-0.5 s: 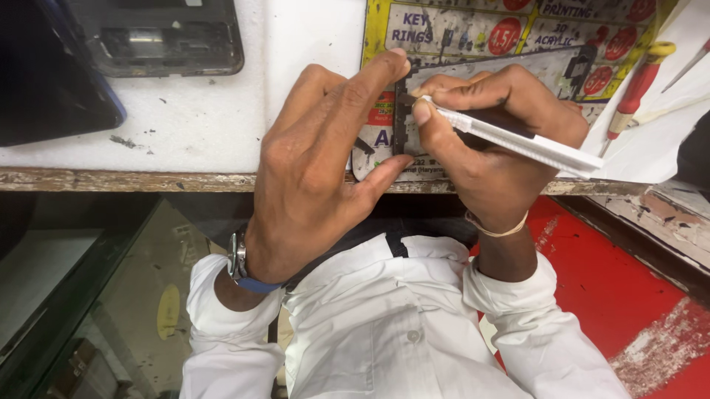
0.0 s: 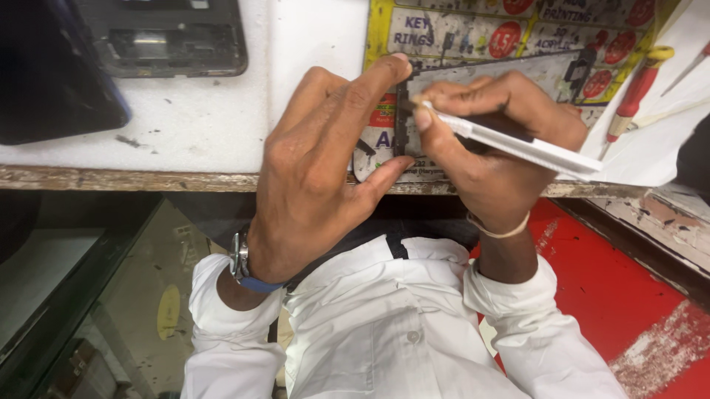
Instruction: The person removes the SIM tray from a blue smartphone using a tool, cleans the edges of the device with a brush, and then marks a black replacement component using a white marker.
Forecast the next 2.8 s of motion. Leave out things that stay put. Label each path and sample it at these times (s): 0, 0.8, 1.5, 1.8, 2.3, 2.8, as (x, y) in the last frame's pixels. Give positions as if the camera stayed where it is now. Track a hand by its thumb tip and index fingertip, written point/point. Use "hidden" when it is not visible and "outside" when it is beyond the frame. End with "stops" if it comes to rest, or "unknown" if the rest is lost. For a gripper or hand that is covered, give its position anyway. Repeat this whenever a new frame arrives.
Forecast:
white craft knife: (508, 142) (499, 152) (501, 144) (502, 142) (499, 148) (531, 156)
left hand: (408, 165)/(393, 58) (408, 172)/(403, 59) (409, 170)/(403, 63) (408, 171)/(401, 65) (411, 172)/(403, 63) (412, 174)/(408, 79)
right hand: (420, 102)/(448, 106) (419, 115)/(441, 115) (420, 112)/(441, 111) (422, 114)/(443, 111) (418, 115)/(440, 112) (448, 121)/(476, 121)

